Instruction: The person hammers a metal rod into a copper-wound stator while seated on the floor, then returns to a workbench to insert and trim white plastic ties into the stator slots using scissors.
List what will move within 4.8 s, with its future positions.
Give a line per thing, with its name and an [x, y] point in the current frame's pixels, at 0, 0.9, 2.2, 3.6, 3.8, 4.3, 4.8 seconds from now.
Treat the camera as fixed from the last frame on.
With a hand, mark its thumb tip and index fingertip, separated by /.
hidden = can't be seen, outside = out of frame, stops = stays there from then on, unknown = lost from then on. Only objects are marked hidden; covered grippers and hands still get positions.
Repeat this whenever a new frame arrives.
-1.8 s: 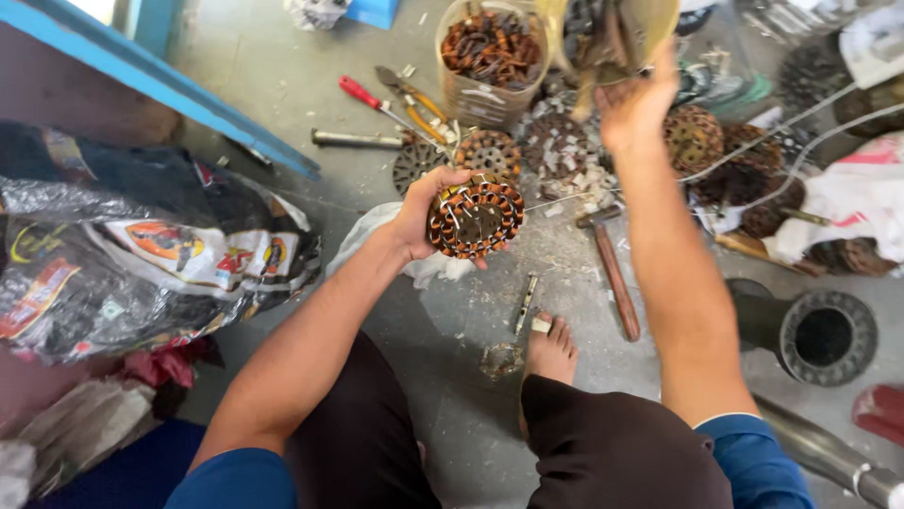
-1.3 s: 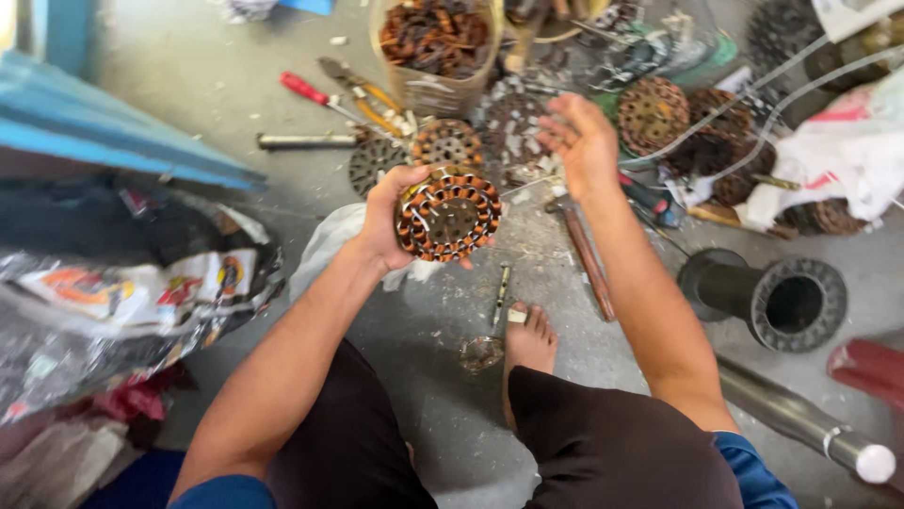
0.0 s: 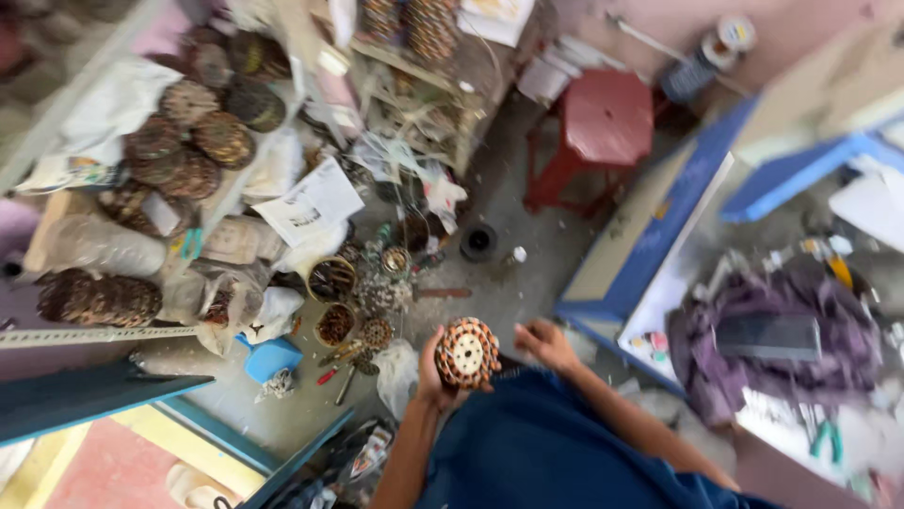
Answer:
copper-wound stator: [466, 353] [774, 307] outside outside stops
red plastic stool: [602, 127] [602, 127] [602, 127] outside outside outside outside
left hand: [438, 326]/[480, 328] [767, 257]/[779, 270] outside outside outside outside outside
right hand: [515, 327]/[514, 334] [809, 361]/[878, 282] outside outside outside outside outside

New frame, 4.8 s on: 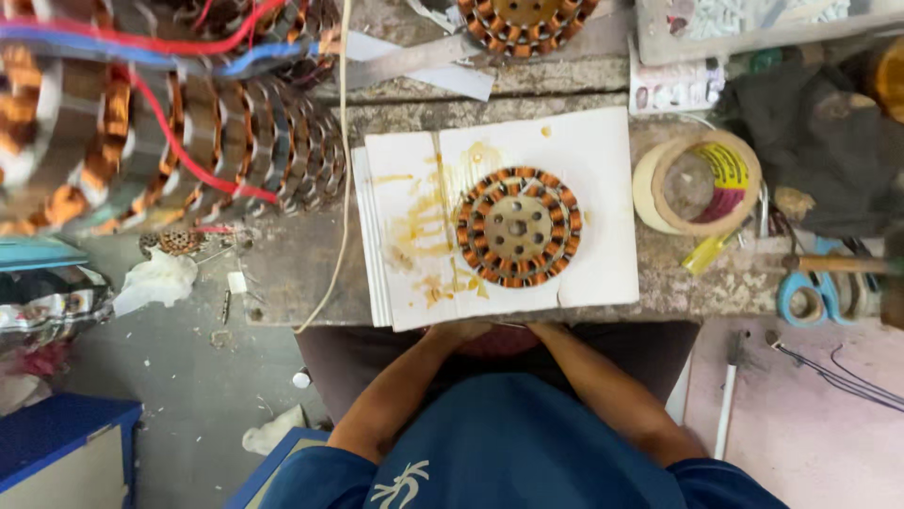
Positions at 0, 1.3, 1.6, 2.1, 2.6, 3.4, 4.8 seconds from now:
copper-wound stator: [518, 226] [518, 226] [518, 226] [518, 226] [518, 226] [479, 211] [529, 190]
red plastic stool: [497, 342] [487, 323] [485, 321] [480, 317] [479, 301] [469, 326] [469, 326]
stained white paper booklet: [497, 218] [497, 218] [497, 218] [497, 218] [497, 218] [440, 214] [135, 342]
left hand: [485, 310]/[480, 295] [464, 283]/[456, 283] [464, 284]/[456, 284] [456, 292]/[445, 288] [458, 278]/[451, 268] [363, 304]/[302, 279] [138, 383]/[118, 402]
right hand: [492, 298]/[495, 283] [473, 329]/[474, 288] [479, 335]/[480, 300] [462, 318]/[479, 280] [457, 315]/[476, 277] [465, 286]/[484, 180] [507, 234]/[562, 178]

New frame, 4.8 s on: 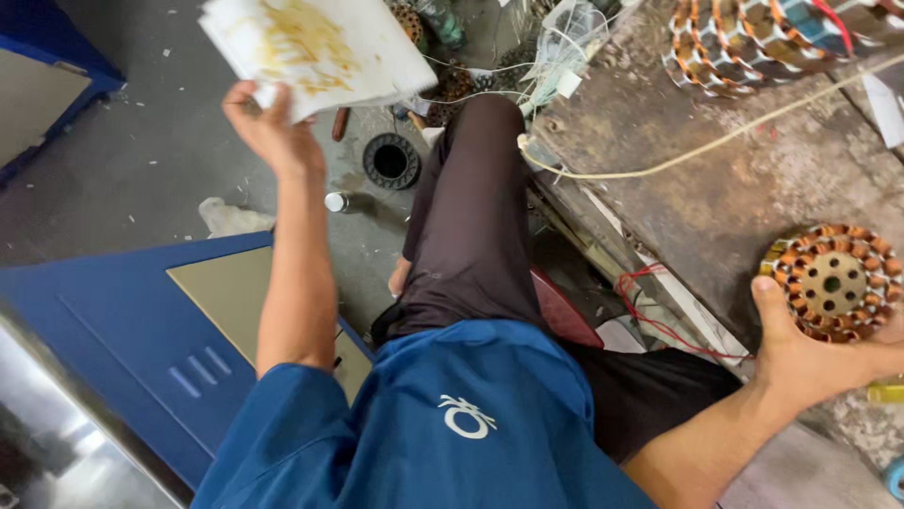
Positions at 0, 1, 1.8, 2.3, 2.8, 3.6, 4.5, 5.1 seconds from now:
copper-wound stator: [832, 283] [757, 239] [790, 246] [835, 252] [814, 261] [869, 270] [852, 256] [852, 256]
stained white paper booklet: [318, 49] [425, 159] stops
left hand: [282, 85]/[250, 83] [590, 232]/[592, 212] [764, 313]/outside [829, 330]/outside [807, 333]/outside [863, 351]/outside outside outside
right hand: [761, 293]/[897, 303] [701, 303]/outside outside [754, 292]/outside [747, 294]/outside outside outside outside

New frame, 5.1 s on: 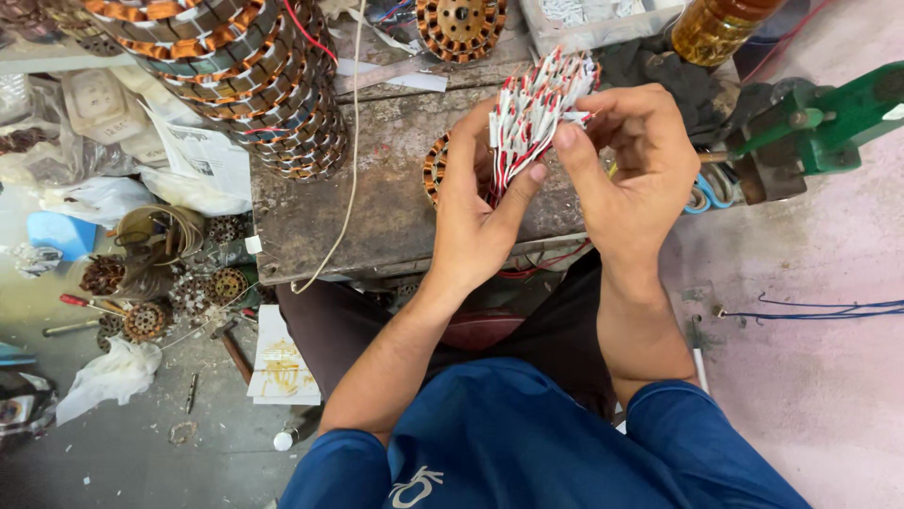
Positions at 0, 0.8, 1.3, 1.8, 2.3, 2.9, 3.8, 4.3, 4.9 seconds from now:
bundle of red and white wires: [534, 120] [606, 96] outside hidden hidden hidden hidden hidden hidden
red, white and black lead wire connector: hidden [784, 94] [731, 166] [500, 205] [486, 290] [451, 280] [447, 268] [458, 283] [460, 288]
left hand: [542, 167]/[500, 107] [585, 149]/[563, 75] [679, 9]/outside [517, 194]/[542, 214] [491, 286]/[489, 289] [476, 273]/[477, 268] [474, 253]/[473, 245] [478, 268]/[477, 260] [482, 266]/[481, 257]
right hand: [567, 135]/[591, 123] outside [824, 179]/[821, 163] [560, 270]/[547, 255] [531, 301]/[518, 290] [484, 269]/[489, 259] [559, 261]/[580, 236] [548, 277]/[567, 247] [571, 219]/[609, 170]

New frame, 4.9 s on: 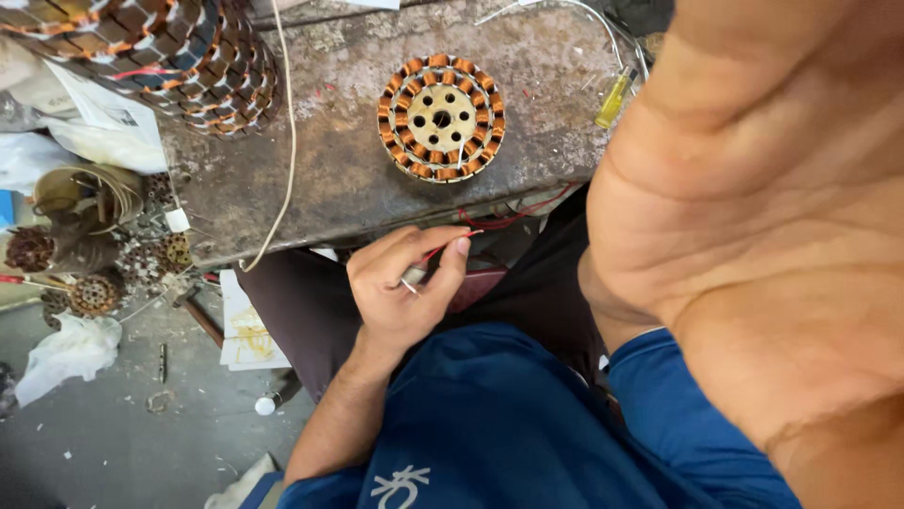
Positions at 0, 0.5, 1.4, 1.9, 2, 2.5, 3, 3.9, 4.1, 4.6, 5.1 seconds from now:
red, white and black lead wire connector: [435, 259] [443, 170] [448, 154] [451, 157] [451, 157] [458, 162] [462, 168] stops
left hand: [459, 232]/[458, 222] [460, 151]/[456, 137] [462, 149]/[459, 140] [470, 157]/[465, 147] [469, 157]/[465, 149] [476, 153]/[464, 148] stops
right hand: [565, 177]/[615, 113] [514, 124]/[497, 107] [488, 135]/[490, 130] [489, 131]/[491, 125] [488, 132]/[489, 127] [478, 129]/[480, 121] [493, 137]/[499, 127] [517, 159]/[491, 146] [514, 155]/[494, 144] [491, 128]/[496, 124] [501, 150]/[499, 143]

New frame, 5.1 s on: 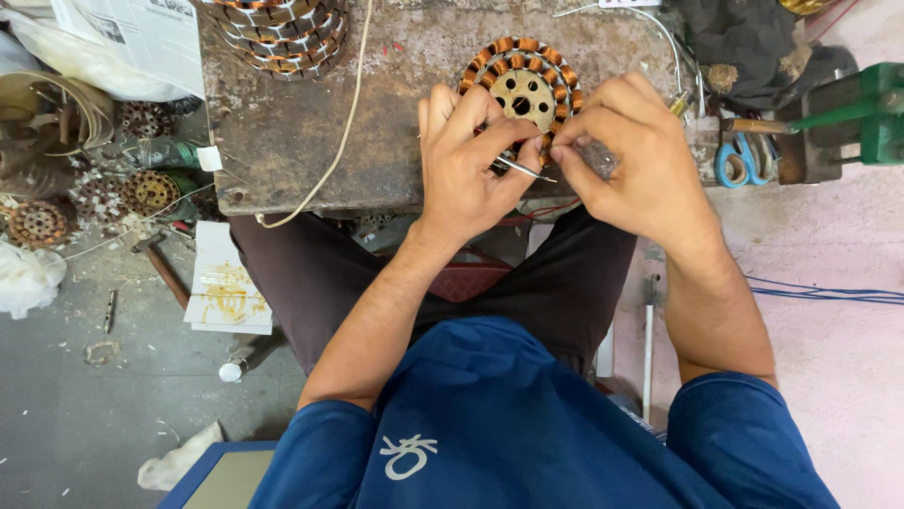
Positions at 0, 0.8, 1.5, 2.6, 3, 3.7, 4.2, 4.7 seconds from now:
right hand: [563, 147]/[565, 140] [565, 158]/[572, 150] [565, 159]/[571, 152] [560, 149]/[565, 140] [560, 134]/[567, 124] [558, 134]/[564, 127] [551, 127]/[560, 120] [562, 150]/[570, 142]

